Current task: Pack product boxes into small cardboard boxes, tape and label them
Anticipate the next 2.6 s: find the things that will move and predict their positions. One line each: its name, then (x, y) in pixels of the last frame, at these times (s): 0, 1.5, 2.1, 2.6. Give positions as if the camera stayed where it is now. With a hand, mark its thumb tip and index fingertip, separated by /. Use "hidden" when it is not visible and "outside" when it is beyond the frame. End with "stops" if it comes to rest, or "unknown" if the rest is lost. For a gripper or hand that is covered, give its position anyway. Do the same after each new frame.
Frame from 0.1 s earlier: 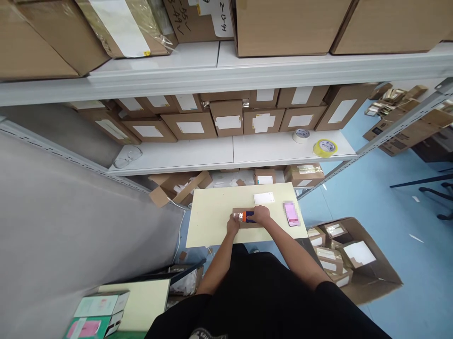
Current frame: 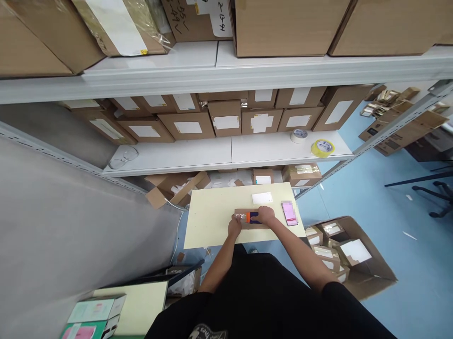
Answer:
small brown cardboard box: (248, 219) (248, 221) (237, 216) (225, 216)
orange and blue tape dispenser: (252, 218) hidden (256, 223) (230, 219)
left hand: (238, 215)/(237, 216) (236, 212)/(237, 209) (220, 208)/(221, 207) (216, 210)/(216, 210)

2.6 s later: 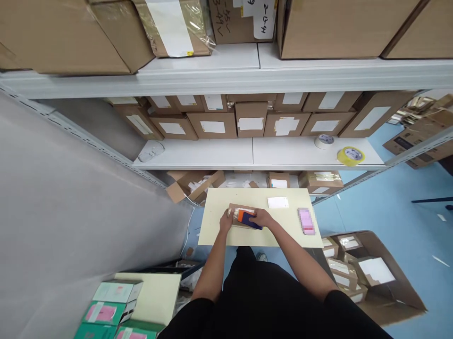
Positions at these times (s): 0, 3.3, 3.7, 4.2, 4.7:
small brown cardboard box: (241, 216) (256, 218) (256, 205) (256, 201) (251, 200)
orange and blue tape dispenser: (247, 219) (289, 225) stops
left hand: (234, 209)/(232, 208) (243, 212)/(244, 215) (245, 214)/(245, 211) (259, 220)/(258, 206) (246, 218)/(254, 207)
right hand: (250, 219)/(254, 218) (267, 225)/(264, 220) (264, 225)/(265, 212) (275, 214)/(277, 203) (279, 201)/(283, 200)

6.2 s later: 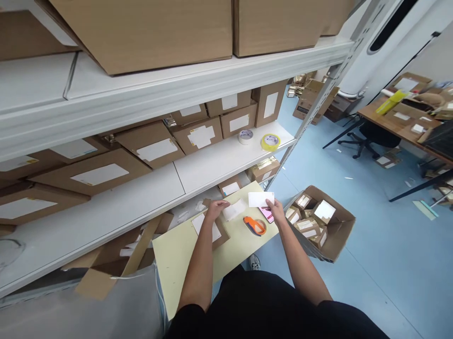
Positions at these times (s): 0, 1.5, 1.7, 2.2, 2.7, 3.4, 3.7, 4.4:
white shipping label: (261, 199) (223, 239) (237, 257) (228, 259) (156, 290) outside (112, 305) (204, 240)
label backing paper: hidden hidden hidden (231, 241) (176, 271) (98, 280) hidden hidden
left hand: (233, 203)/(232, 205) (229, 248)/(218, 239) (240, 255)/(236, 247) (221, 270)/(230, 262) (131, 305)/(147, 296) outside (115, 321)/(122, 316) (200, 252)/(197, 260)
right hand: (265, 199)/(264, 200) (245, 248)/(244, 249) (244, 256)/(243, 256) (230, 264)/(231, 260) (182, 274)/(194, 271) (95, 280)/(110, 266) (122, 299)/(134, 304) (206, 249)/(210, 250)

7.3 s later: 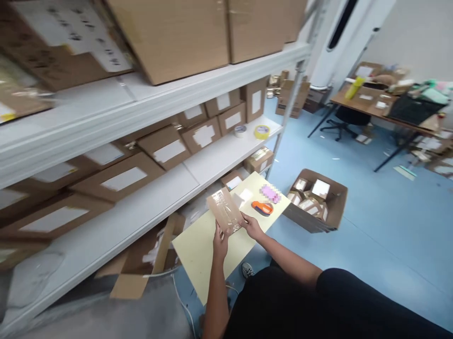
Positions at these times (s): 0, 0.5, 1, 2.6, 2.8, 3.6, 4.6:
small brown cardboard box: (225, 211) (292, 198) (314, 172) (311, 186) stops
orange and blue tape dispenser: (262, 208) (262, 208) (262, 208) (262, 207) (261, 206) (258, 202) (239, 218)
left hand: (228, 227)/(216, 218) (303, 189)/(298, 184) (330, 156)/(323, 150) (236, 223)/(231, 218) (245, 225)/(240, 221) (247, 216)/(244, 215) (223, 224)/(227, 226)
right hand: (238, 221)/(236, 213) (312, 194)/(308, 196) (343, 172)/(341, 172) (261, 211)/(260, 205) unknown

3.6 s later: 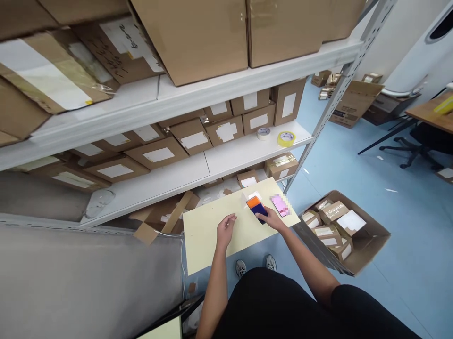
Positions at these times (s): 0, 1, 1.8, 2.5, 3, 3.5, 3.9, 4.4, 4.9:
orange and blue tape dispenser: (257, 208) (227, 218) (246, 187) (243, 154) (248, 154) stops
left hand: (235, 218)/(236, 215) (200, 216)/(206, 219) (229, 186)/(223, 177) (207, 217)/(198, 208) (198, 249)/(190, 239) outside outside unknown
right hand: (257, 215)/(257, 214) (218, 232)/(220, 220) (246, 191)/(247, 184) (247, 156)/(244, 151) (219, 218)/(214, 211) (164, 338)/(153, 337) outside outside outside

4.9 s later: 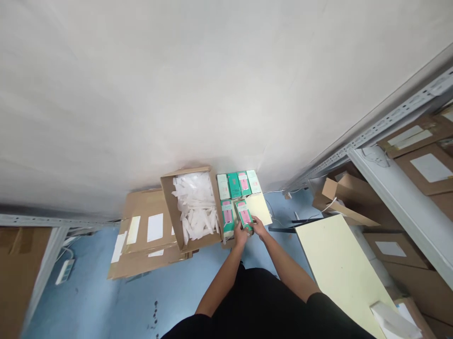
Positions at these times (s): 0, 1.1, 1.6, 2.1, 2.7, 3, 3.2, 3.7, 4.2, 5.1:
green and pink product box: (244, 216) (385, 285) (357, 271) (360, 268) (366, 264) (363, 262) (362, 264) (365, 266) (368, 267) (373, 266)
light green bottle with silver lid: hidden hidden hidden hidden hidden hidden hidden (362, 264) (360, 266) (438, 295)
left hand: (251, 227)/(246, 219) (370, 293)/(364, 275) unknown
right hand: (249, 223)/(247, 218) (385, 303)/(382, 291) (352, 279)/(349, 274) (360, 279)/(358, 276) (370, 275)/(377, 269) (368, 265)/(367, 264) (364, 263)/(364, 263) (375, 278)/(372, 276) (355, 265)/(360, 266) outside

